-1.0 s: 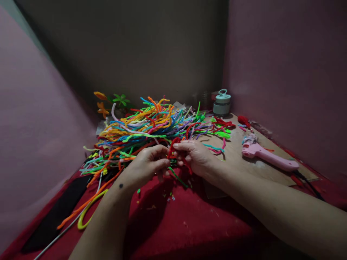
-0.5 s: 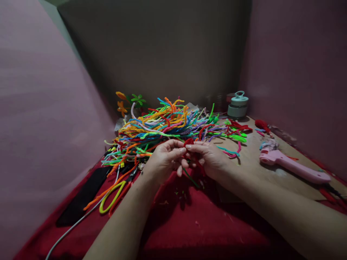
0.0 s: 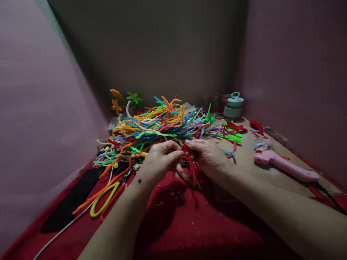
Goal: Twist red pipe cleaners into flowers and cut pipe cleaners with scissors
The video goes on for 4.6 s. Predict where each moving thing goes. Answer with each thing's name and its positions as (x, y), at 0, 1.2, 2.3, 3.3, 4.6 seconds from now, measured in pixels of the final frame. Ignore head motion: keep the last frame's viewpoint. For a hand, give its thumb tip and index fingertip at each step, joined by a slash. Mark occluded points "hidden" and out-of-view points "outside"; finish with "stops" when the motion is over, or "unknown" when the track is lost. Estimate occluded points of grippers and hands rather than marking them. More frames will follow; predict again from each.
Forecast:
red pipe cleaner petal: (187, 150) (178, 140) (175, 139) (188, 141) (189, 143)
left hand: (186, 153)/(183, 155) (177, 147)/(173, 144) (181, 149)/(176, 150) (185, 153)/(182, 150) (185, 149)/(182, 143)
right hand: (185, 143)/(188, 149) (177, 156)/(180, 156) (184, 142)/(188, 142) (184, 143)/(186, 145) (184, 144)/(186, 145)

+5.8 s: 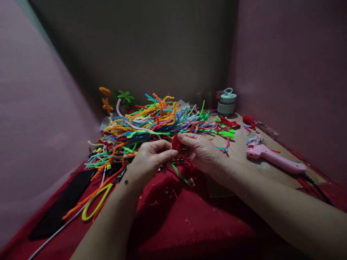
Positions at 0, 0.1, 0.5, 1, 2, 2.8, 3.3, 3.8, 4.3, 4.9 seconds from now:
red pipe cleaner petal: (176, 143) (173, 139) (169, 139) (168, 150) (169, 159) (169, 151) (170, 152) (171, 147) (169, 150) (163, 151)
left hand: (180, 152)/(176, 156) (179, 149)/(176, 150) (175, 145)/(169, 143) (168, 142)/(169, 146) (169, 155)/(165, 159) (171, 147)/(170, 145) (171, 149)/(169, 153) (169, 146)/(172, 142) (169, 141)/(169, 148) (164, 141)/(162, 149)
right hand: (178, 137)/(178, 143) (177, 137)/(173, 142) (172, 143)/(173, 148) (169, 154)/(170, 158) (175, 163)/(173, 162) (170, 155)/(176, 160) (170, 160)/(172, 163) (169, 154)/(172, 159) (169, 157)/(172, 161) (164, 158)/(172, 163)

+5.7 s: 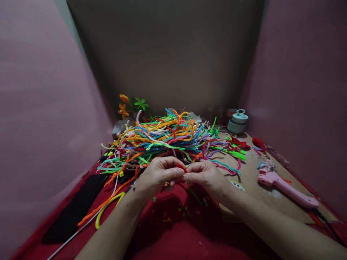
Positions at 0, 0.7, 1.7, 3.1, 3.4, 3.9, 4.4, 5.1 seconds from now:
red pipe cleaner petal: (184, 170) (187, 172) (185, 162) (185, 164) (185, 164) (188, 168) (188, 168) (185, 174)
left hand: (184, 170)/(184, 170) (188, 163)/(182, 172) (190, 167)/(189, 171) (192, 167)/(190, 171) (191, 167)/(190, 168) (190, 163)/(190, 168) (190, 165)/(190, 172) (192, 166)/(187, 170)
right hand: (183, 178)/(187, 184) (185, 177)/(191, 185) (188, 171)/(189, 178) (192, 170)/(191, 174) (192, 170)/(192, 175) (192, 170)/(193, 176) (192, 170)/(193, 178) (185, 178)/(185, 186)

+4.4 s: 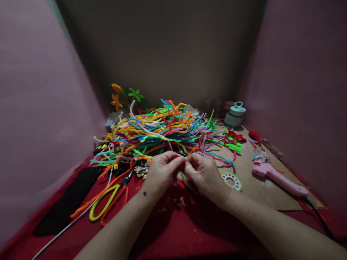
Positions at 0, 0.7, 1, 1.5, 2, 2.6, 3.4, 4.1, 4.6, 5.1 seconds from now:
red pipe cleaner petal: (183, 160) (180, 165) (180, 162) (180, 163) (181, 167) (181, 167) (189, 153) (193, 151) (190, 152) (184, 160)
left hand: (185, 157)/(186, 164) (187, 158)/(182, 162) (186, 161)/(181, 166) (177, 152)/(176, 158) (181, 156)/(177, 162) (183, 156)/(177, 164) (181, 167)/(179, 172) (195, 165)/(195, 169) (174, 152)/(175, 154) (186, 161)/(187, 164)
right hand: (187, 162)/(188, 169) (180, 169)/(180, 178) (178, 170)/(182, 179) (178, 170)/(184, 180) (183, 165)/(180, 174) (182, 170)/(182, 176) (186, 158)/(191, 164) (189, 155)/(190, 159) (188, 157)/(191, 164) (180, 167)/(191, 177)

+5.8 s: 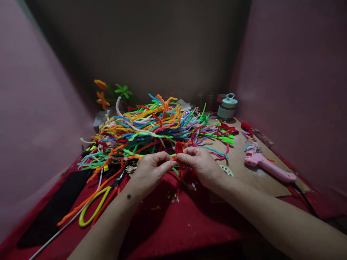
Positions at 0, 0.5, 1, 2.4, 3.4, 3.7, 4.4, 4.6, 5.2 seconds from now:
left hand: (179, 162)/(176, 170) (173, 155)/(171, 161) (178, 166)/(179, 169) (178, 166)/(178, 165) (173, 160)/(176, 166) (177, 163)/(184, 171) (179, 166)/(179, 173) (173, 155)/(180, 165) (180, 168)/(180, 176)
right hand: (176, 155)/(184, 164) (176, 157)/(179, 161) (178, 156)/(183, 161) (178, 158)/(176, 163) (179, 156)/(178, 156) (178, 161)/(178, 162) (178, 156)/(178, 160) (179, 154)/(179, 155) (178, 153)/(179, 155)

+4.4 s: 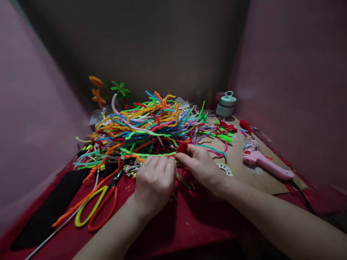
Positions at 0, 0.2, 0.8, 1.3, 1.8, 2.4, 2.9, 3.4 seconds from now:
red pipe cleaner petal: (182, 149) (181, 147) (183, 146) (184, 146) (183, 147) (180, 152) (179, 150) (177, 138)
left hand: (177, 165)/(177, 173) (171, 154)/(178, 164) (178, 167)/(179, 176) (175, 165)/(177, 168) (179, 160)/(179, 170) (179, 163)/(176, 174) (180, 164)/(175, 172) (178, 161)/(170, 169)
right hand: (176, 155)/(176, 159) (177, 153)/(177, 154) (176, 152)/(177, 154) (179, 150)/(180, 153) (178, 153)/(177, 154) (177, 153)/(175, 153) (177, 153)/(175, 158) (184, 140)/(183, 145)

